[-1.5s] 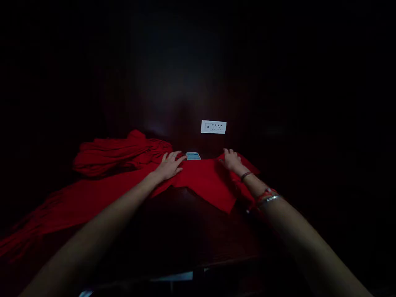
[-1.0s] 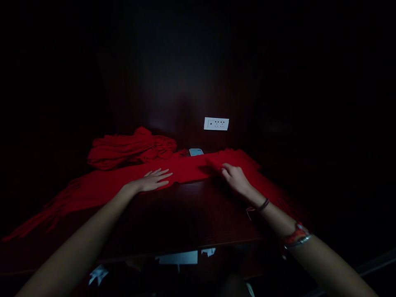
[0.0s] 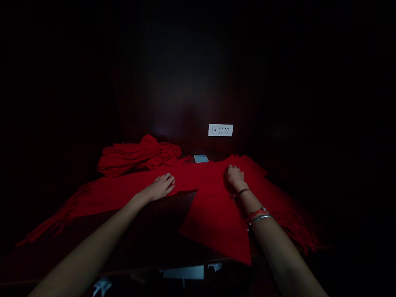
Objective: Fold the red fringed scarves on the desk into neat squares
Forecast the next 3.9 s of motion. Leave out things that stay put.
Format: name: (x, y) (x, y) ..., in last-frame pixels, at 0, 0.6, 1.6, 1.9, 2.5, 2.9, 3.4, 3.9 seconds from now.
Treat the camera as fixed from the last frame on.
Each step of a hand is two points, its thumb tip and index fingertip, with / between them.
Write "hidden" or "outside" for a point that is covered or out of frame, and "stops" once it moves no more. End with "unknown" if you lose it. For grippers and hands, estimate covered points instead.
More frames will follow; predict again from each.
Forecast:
left hand: (177, 185)/(177, 184) (182, 192)/(188, 186) (197, 216)/(188, 213) (190, 212)/(180, 211) (195, 212)/(193, 197) (196, 204)/(197, 191) (196, 215)/(198, 192) (195, 214)/(196, 190)
right hand: (226, 172)/(229, 169) (223, 170)/(224, 164) (205, 184)/(203, 185) (205, 177)/(202, 175) (201, 186)/(199, 178) (202, 185)/(203, 177) (199, 182)/(204, 174) (213, 170)/(215, 162)

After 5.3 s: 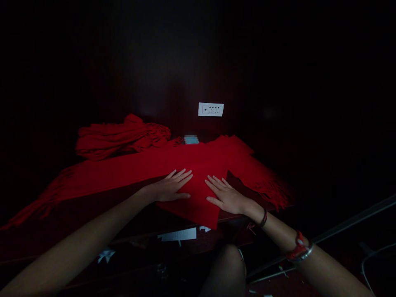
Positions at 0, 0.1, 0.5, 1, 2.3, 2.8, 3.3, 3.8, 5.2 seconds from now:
red fringed scarf: (189, 161) (189, 161) (189, 161) (169, 161) (180, 166) (184, 168) stops
left hand: (190, 197)/(195, 175) (190, 198)/(193, 176) (159, 162)/(154, 150) (103, 166)/(82, 163) (163, 156)/(164, 147) (171, 165)/(165, 146) (170, 161)/(164, 142) (169, 163)/(170, 154) (161, 157)/(159, 148)
right hand: (207, 200)/(205, 182) (207, 200)/(205, 182) (183, 168)/(187, 155) (171, 173)/(173, 163) (181, 155)/(178, 151) (184, 159)/(181, 149) (179, 167)/(179, 165) (182, 159)/(178, 160) (188, 176)/(187, 153)

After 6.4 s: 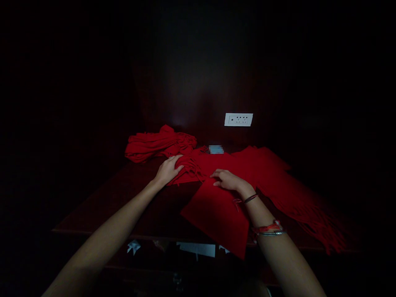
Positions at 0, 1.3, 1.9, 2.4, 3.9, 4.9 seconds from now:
red fringed scarf: (208, 180) (208, 173) (208, 173) (208, 173) (197, 172) (207, 181)
left hand: (182, 166)/(183, 156) (177, 171)/(173, 166) (211, 186)/(208, 182) (210, 187)/(210, 175) (123, 175)/(125, 168) (183, 176)/(190, 160)
right hand: (214, 183)/(208, 177) (212, 180)/(215, 169) (230, 203)/(231, 189) (230, 190)/(234, 180) unknown

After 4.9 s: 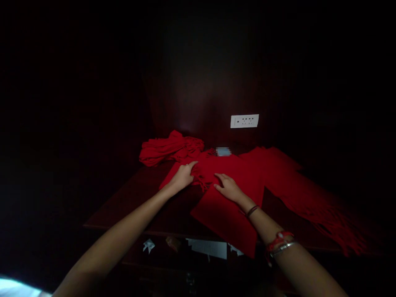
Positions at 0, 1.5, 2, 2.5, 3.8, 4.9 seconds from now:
red fringed scarf: (215, 180) (190, 179) (193, 178) (193, 177) (208, 177) (205, 178)
left hand: (192, 177)/(199, 162) (188, 174)/(187, 165) (187, 184)/(187, 162) (191, 172)/(193, 169) (189, 170)/(191, 163) (190, 169)/(194, 163)
right hand: (215, 184)/(214, 174) (201, 170)/(203, 170) (192, 168)/(193, 167) (196, 180)/(198, 162) (212, 197)/(207, 198) (212, 175)/(211, 173)

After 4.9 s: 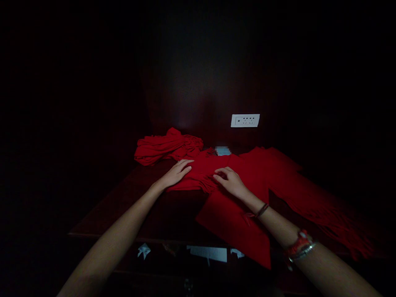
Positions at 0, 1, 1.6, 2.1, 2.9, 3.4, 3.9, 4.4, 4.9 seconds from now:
left hand: (191, 169)/(195, 162) (199, 176)/(197, 178) (199, 173)/(199, 176) (196, 178)/(198, 174) (193, 185)/(197, 176) (192, 184)/(196, 174) (203, 169)/(206, 159) (197, 169)/(198, 167) (197, 171)/(199, 168)
right hand: (214, 175)/(213, 173) (203, 180)/(202, 181) (204, 178)/(206, 180) (207, 174)/(210, 176) (199, 185)/(197, 174) (201, 184)/(195, 176) (210, 168)/(205, 158) (219, 198)/(210, 195) (219, 198)/(215, 198)

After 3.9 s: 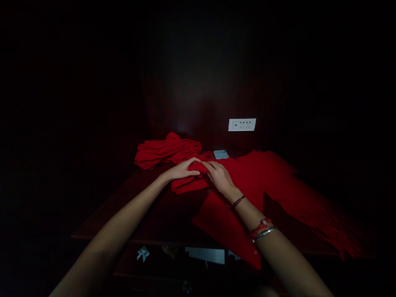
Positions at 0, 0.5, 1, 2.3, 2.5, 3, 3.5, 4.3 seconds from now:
red fringed scarf: (215, 181) (215, 180) (214, 180) (230, 188) (228, 188) (225, 188) (223, 187) (219, 185)
left hand: (200, 173)/(203, 163) (195, 173)/(196, 171) (195, 175)/(196, 171) (228, 210)/(227, 207) (216, 195)/(208, 195) (214, 198)/(210, 197) (212, 202)/(210, 202) (207, 196)/(208, 200)
right hand: (207, 172)/(201, 163) (215, 201)/(207, 198) (215, 201)/(211, 201) (250, 212)/(244, 210) (249, 207)/(247, 209) (253, 212)/(244, 207) (250, 212)/(247, 216) (224, 198)/(220, 200)

